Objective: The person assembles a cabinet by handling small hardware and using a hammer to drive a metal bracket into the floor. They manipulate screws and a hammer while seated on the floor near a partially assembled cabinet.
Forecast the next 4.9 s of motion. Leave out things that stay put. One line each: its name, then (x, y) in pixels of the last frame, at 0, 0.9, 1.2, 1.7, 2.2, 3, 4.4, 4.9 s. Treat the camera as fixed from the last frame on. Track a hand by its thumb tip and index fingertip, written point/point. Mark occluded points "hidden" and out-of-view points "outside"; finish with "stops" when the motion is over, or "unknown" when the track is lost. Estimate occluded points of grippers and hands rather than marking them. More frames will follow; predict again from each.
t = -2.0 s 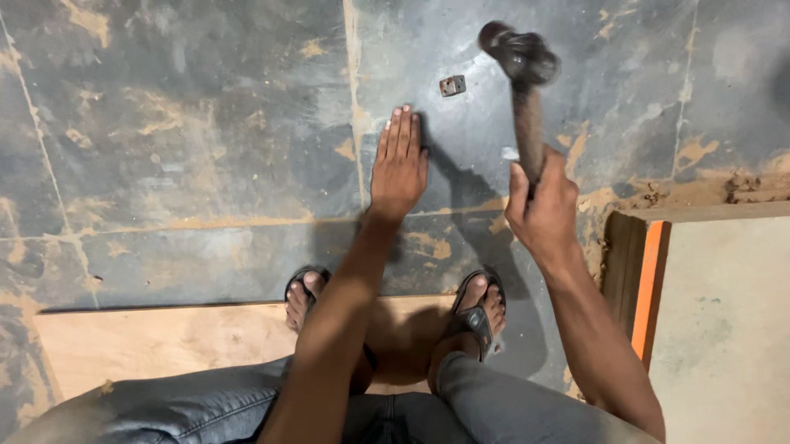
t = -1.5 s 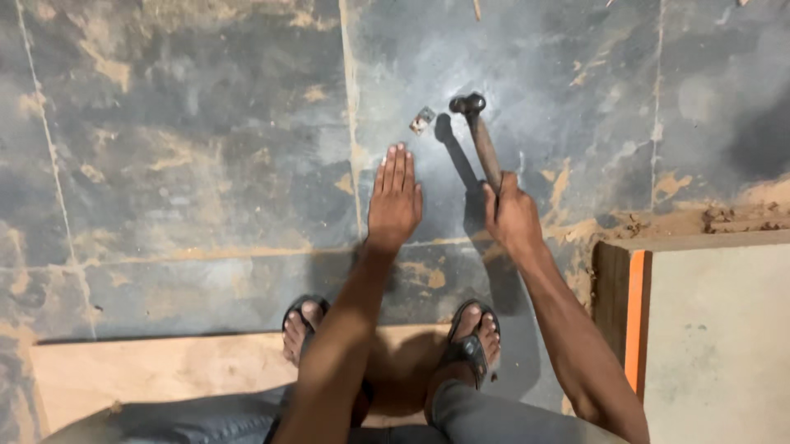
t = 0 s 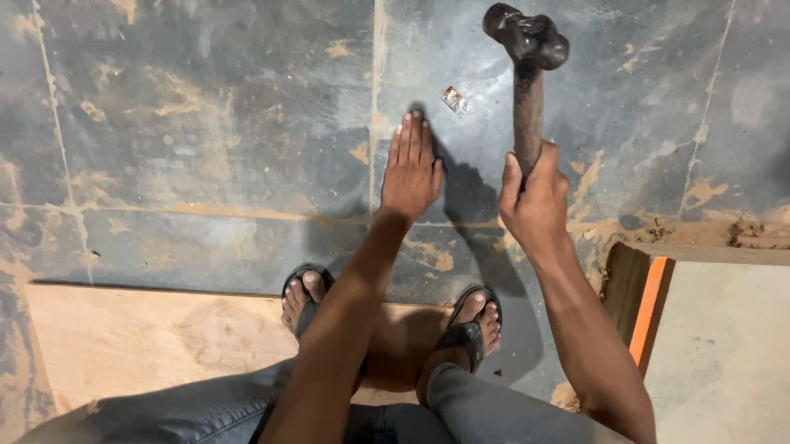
ball-peen hammer with wooden handle: (527, 105) (481, 120) (499, 93) (502, 98) (492, 97) (531, 113) (466, 127) (481, 100)
left hand: (439, 158)/(424, 119) (424, 171)/(416, 135) (421, 169)/(412, 133) (424, 172)/(415, 134) (422, 170)/(414, 131) (441, 158)/(436, 119) (432, 162)/(415, 121) (432, 164)/(417, 124)
right hand: (510, 154)/(525, 143) (493, 168)/(503, 124) (495, 166)/(510, 128) (498, 167)/(514, 130) (498, 163)/(512, 125) (524, 165)/(549, 120) (485, 176)/(489, 129) (490, 164)/(496, 117)

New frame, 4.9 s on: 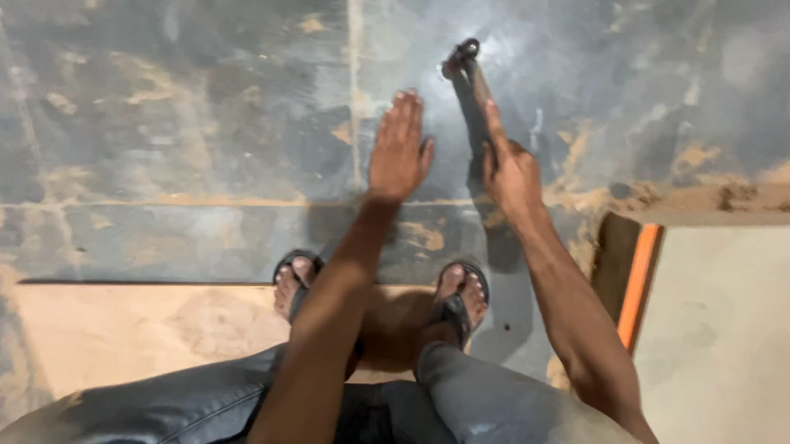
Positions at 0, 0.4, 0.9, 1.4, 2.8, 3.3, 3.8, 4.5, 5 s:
ball-peen hammer with wooden handle: (479, 89) (479, 100) (496, 102) (496, 127) (519, 137) stops
small rusty metal bracket: (449, 69) (449, 69) (449, 69) (449, 69) (488, 142) (497, 154) (519, 180) (694, 356) (694, 356)
left hand: (429, 153)/(414, 112) (428, 151)/(413, 110) (422, 150)/(408, 111) (425, 119)/(410, 81) (477, 146)/(482, 142) (492, 152)/(498, 150) (517, 176)/(525, 166) outside outside
right hand: (487, 153)/(493, 106) (484, 155)/(494, 114) (485, 150)/(500, 109) (482, 154)/(494, 135) (466, 170)/(503, 104) (506, 163)/(512, 160) (553, 187)/(545, 191) outside outside

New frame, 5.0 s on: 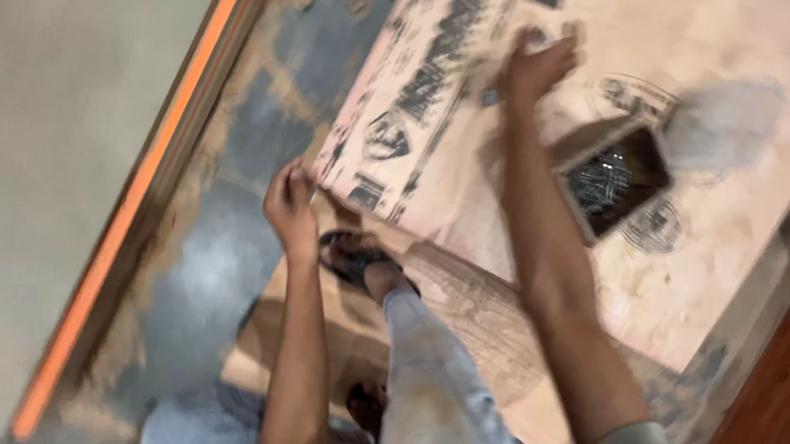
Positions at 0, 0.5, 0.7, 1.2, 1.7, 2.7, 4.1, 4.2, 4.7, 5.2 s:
small rusty metal bracket: (543, 43) (170, 377) outside outside outside outside stops
left hand: (293, 173)/(296, 162) (132, 279)/(129, 260) (83, 376)/(72, 355) outside outside/(157, 429) (198, 441)/outside (199, 442)/outside stops
right hand: (522, 38)/(564, 32) (88, 180)/(71, 167) (51, 347)/(36, 342) outside outside (101, 442)/(107, 424) (131, 434)/outside (136, 430)/outside (139, 424)/outside (146, 434)/outside

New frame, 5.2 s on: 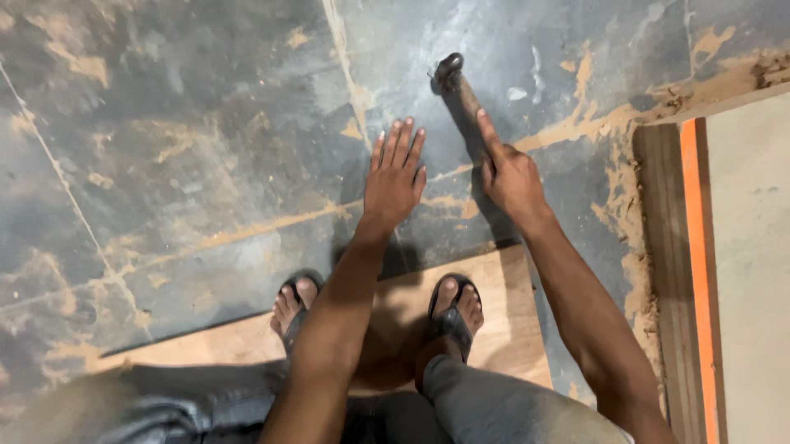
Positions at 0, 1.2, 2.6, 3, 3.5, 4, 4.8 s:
ball-peen hammer with wooden handle: (469, 104) (472, 89) (502, 87) (523, 79) (502, 90) (507, 82) (472, 89)
small rusty metal bracket: (436, 74) (436, 74) (436, 74) (434, 48) (423, 95) (423, 75) (422, 42)
left hand: (423, 168)/(420, 131) (427, 168)/(425, 128) (430, 104)/(414, 73) (426, 89)/(436, 71) (436, 134)/(421, 82) (441, 85)/(422, 39) (410, 149)/(400, 109)
right hand: (485, 165)/(481, 116) (485, 159)/(483, 109) (498, 145)/(520, 96) (508, 143)/(540, 95) (504, 144)/(515, 132) (504, 139)/(515, 132) (485, 137)/(501, 135)

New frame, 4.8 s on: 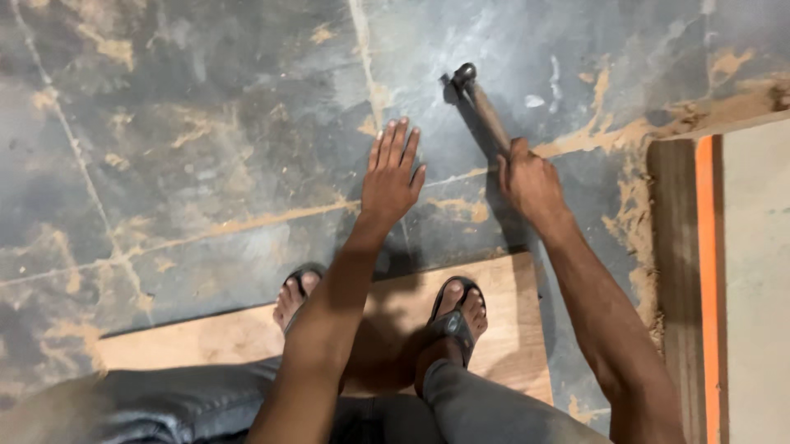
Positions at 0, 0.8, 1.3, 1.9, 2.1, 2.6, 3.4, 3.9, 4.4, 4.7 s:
ball-peen hammer with wooden handle: (486, 117) (572, 217) (320, 264) (509, 143) (507, 131) (486, 106) (495, 108) (518, 119) (465, 127) (453, 125)
small rusty metal bracket: (448, 84) (448, 84) (448, 84) (448, 84) (448, 84) (448, 84) (448, 84) (455, 54) (384, 104) (368, 112)
left hand: (422, 171)/(413, 132) (492, 124)/(494, 80) (492, 138)/(495, 95) (441, 158)/(435, 119) (437, 162)/(421, 123) (438, 162)/(422, 122) (430, 159)/(413, 119) (449, 86)/(465, 54) (403, 119)/(384, 95) (373, 158)/(350, 127)
right hand: (496, 161)/(512, 159) (568, 145)/(557, 159) (389, 295)/(388, 310) (498, 191)/(514, 171) (506, 183)/(529, 144) (493, 165)/(503, 118) (489, 159)/(502, 121) (508, 168)/(532, 121) (465, 173)/(483, 127) (450, 179)/(461, 142)

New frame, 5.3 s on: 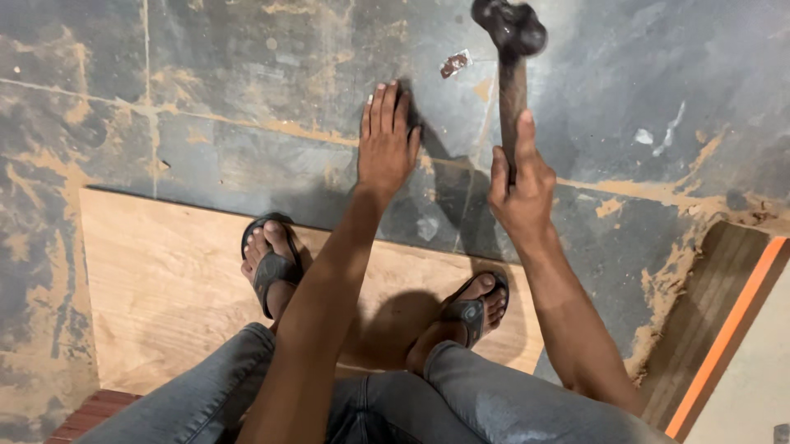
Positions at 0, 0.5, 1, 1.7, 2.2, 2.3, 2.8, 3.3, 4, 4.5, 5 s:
ball-peen hammer with wooden handle: (512, 95) (491, 121) (658, 231) (748, 300) (740, 292) (695, 267) (744, 290) outside outside (734, 262) (644, 272)
small rusty metal bracket: (456, 63) (456, 63) (598, 203) (691, 226) (691, 226) (691, 226) (691, 226) (626, 215) (630, 215) (633, 215) (657, 207)
left hand: (418, 128)/(404, 92) (421, 110)/(403, 75) (552, 199)/(556, 182) (633, 222)/(658, 198) (629, 218)/(658, 203) (624, 217)/(655, 202) (621, 212)/(653, 195) (626, 216)/(645, 192) (636, 202)/(639, 201) (637, 203)/(639, 203) (618, 196)/(645, 179)
right hand: (497, 149)/(520, 110) (493, 170)/(507, 125) (626, 268)/(676, 240) (698, 327)/(768, 316) (683, 319)/(745, 308) (668, 314)/(718, 290) (691, 313)/(749, 303) (727, 339)/outside outside (693, 283)/(696, 292) (612, 285)/(621, 289)

